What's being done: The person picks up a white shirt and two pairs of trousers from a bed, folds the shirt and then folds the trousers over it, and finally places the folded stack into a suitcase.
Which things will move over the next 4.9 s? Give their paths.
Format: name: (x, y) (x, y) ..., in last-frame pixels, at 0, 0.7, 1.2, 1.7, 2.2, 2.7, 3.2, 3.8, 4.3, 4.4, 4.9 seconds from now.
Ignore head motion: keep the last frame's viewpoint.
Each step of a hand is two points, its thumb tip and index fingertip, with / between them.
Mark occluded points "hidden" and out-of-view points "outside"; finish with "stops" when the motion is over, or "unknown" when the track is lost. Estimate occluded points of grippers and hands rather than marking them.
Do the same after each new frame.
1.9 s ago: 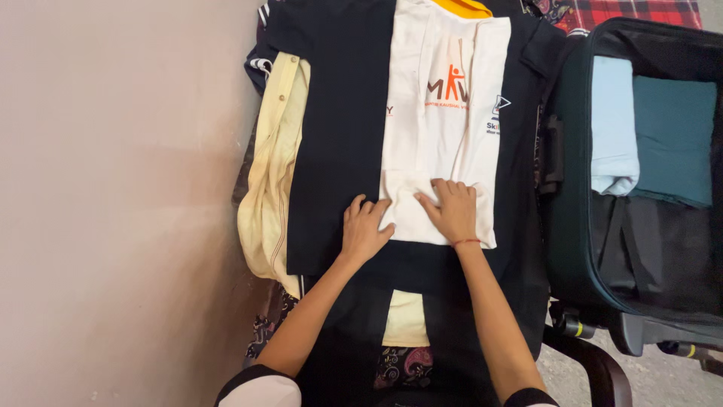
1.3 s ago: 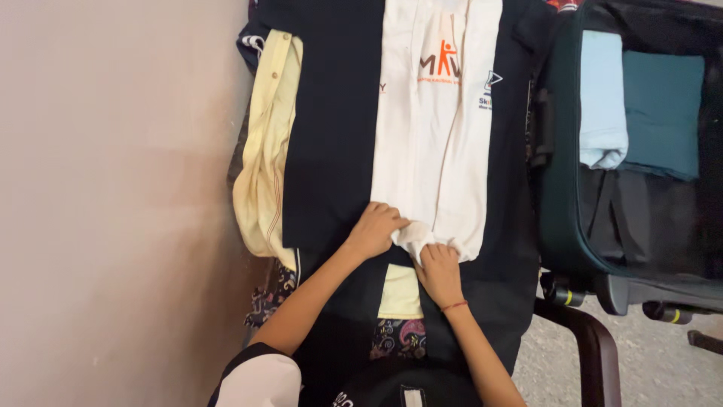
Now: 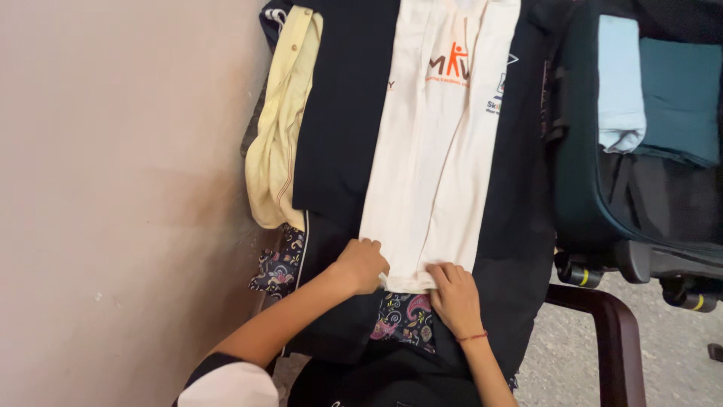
white polo shirt with yellow collar: (435, 130) (436, 128) (438, 126) (433, 123) (430, 122) (425, 121) (422, 128) (410, 127) (417, 122) (417, 126) (419, 128)
left hand: (378, 287)/(383, 276) (401, 272)/(387, 274) (400, 271)/(388, 270) (392, 275)/(381, 271) (388, 261)/(377, 267) (423, 71)/(431, 46) (387, 44)/(397, 25) (358, 76)/(346, 36) (347, 198)/(367, 177) (345, 207)/(365, 197) (356, 236)/(372, 235)
right hand: (435, 287)/(428, 269) (429, 284)/(429, 265) (430, 281)/(431, 262) (460, 107)/(477, 83) (450, 107)/(464, 86) (450, 102)/(462, 86) (450, 105)/(461, 89) (449, 103)/(460, 88) (453, 107)/(467, 88) (451, 111)/(468, 89) (441, 174)/(464, 149)

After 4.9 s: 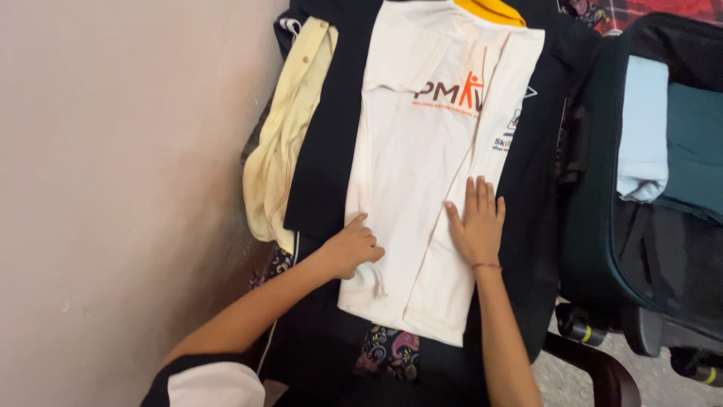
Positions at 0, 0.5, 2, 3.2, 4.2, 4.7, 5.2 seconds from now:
left hand: (354, 261)/(371, 261) (295, 332)/(300, 321) (441, 154)/(436, 127) (442, 155)/(438, 128) (435, 187)/(435, 150) (366, 250)/(377, 207) (367, 247)/(380, 209)
right hand: (447, 205)/(472, 180) (422, 254)/(431, 238) (478, 90)/(492, 85) (549, 103)/(551, 98) (387, 301)/(398, 274) (478, 305)/(482, 288) (521, 351)/(536, 326)

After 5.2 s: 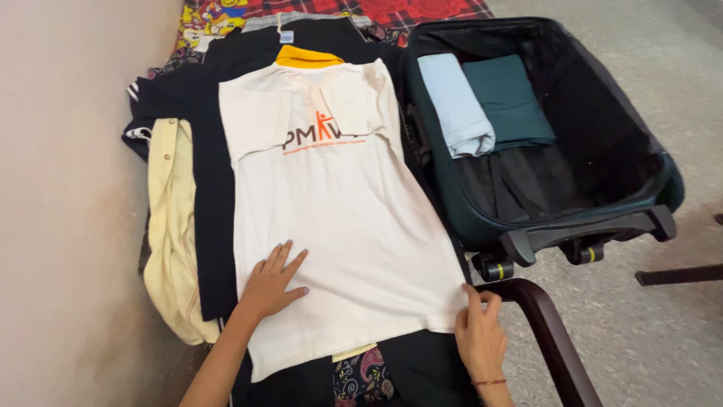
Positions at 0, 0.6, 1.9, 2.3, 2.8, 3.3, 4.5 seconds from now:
left hand: (306, 291)/(305, 252) (312, 339)/(326, 274) (326, 273)/(334, 250) (281, 166)/(276, 145) (172, 132)/(119, 124) (316, 199)/(305, 171) (317, 185)/(291, 166)
right hand: (467, 316)/(468, 289) (359, 194)/(364, 170) (347, 166)/(354, 149) (346, 166)/(353, 149) (344, 166)/(351, 149) (345, 165)/(351, 148) (348, 170)/(350, 140)

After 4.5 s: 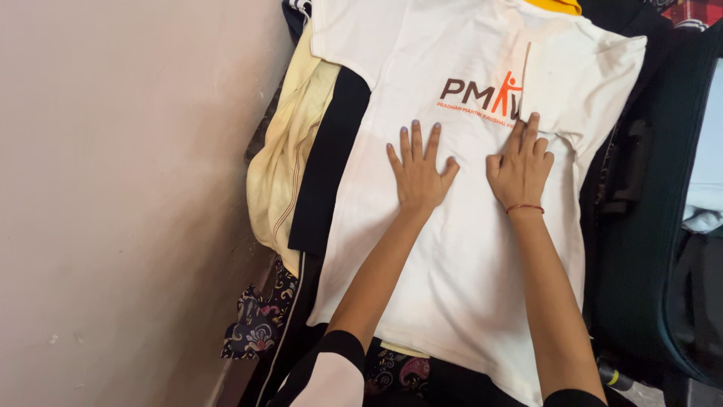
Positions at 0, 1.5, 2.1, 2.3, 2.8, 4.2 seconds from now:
white polo shirt with yellow collar: (463, 167) (464, 180) (465, 182) (465, 185) (401, 228) (407, 220)
left hand: (452, 160)/(434, 125) (448, 185)/(436, 144) (410, 252)/(411, 202) (422, 246)/(420, 203) (396, 191)/(370, 158) (456, 303)/(460, 296)
right hand: (498, 158)/(524, 122) (534, 237)/(575, 225) (539, 251)/(565, 244) (554, 234)/(558, 227) (361, 311)/(350, 301) (449, 267)/(435, 251)

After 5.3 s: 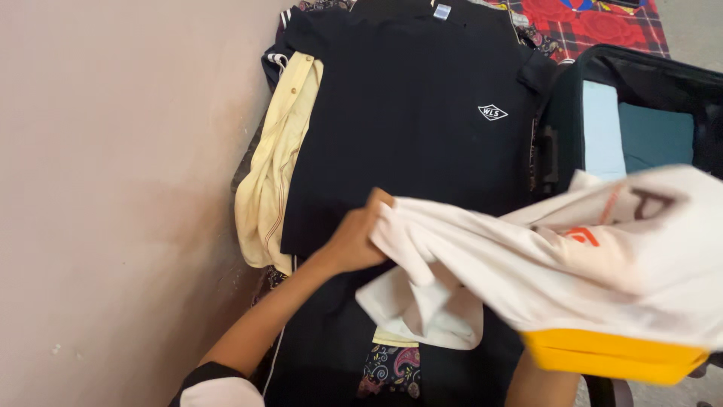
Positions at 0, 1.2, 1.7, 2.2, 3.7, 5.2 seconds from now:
white polo shirt with yellow collar: (537, 266) (405, 200) (408, 201) (406, 206) (426, 279) (400, 126)
left hand: (400, 242)/(388, 204) (370, 191)/(371, 179) (361, 190)/(361, 177) (368, 190)/(362, 190) (335, 122)/(319, 109) (340, 125)/(322, 102)
right hand: (593, 249)/(590, 225) (475, 197)/(488, 186) (469, 200)/(484, 189) (465, 197)/(483, 187) (541, 238)/(545, 228) (469, 133)/(478, 117)

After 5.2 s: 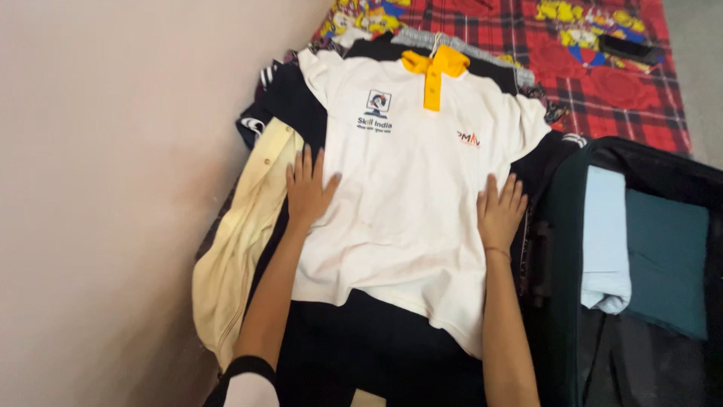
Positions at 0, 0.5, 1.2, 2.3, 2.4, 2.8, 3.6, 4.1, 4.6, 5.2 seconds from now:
white polo shirt with yellow collar: (404, 181) (422, 191) (410, 245) (395, 228) (395, 228) (395, 223) (401, 231) (401, 230) (400, 229) (390, 219)
left hand: (338, 176)/(319, 149) (339, 241)/(316, 219) (266, 270)/(251, 259) (392, 246)/(381, 211) (392, 245)/(382, 210) (394, 247)/(383, 212) (397, 250)/(385, 216) (395, 247)/(383, 213) (392, 246)/(381, 211) (389, 244)/(377, 210)
right hand: (481, 193)/(492, 176) (474, 276)/(501, 258) (527, 387)/(544, 387) (451, 225)/(474, 208) (459, 204)/(475, 192) (454, 117)/(453, 100) (435, 120)/(437, 118) (426, 130)/(427, 128) (427, 130)/(427, 124) (455, 123)/(463, 116)

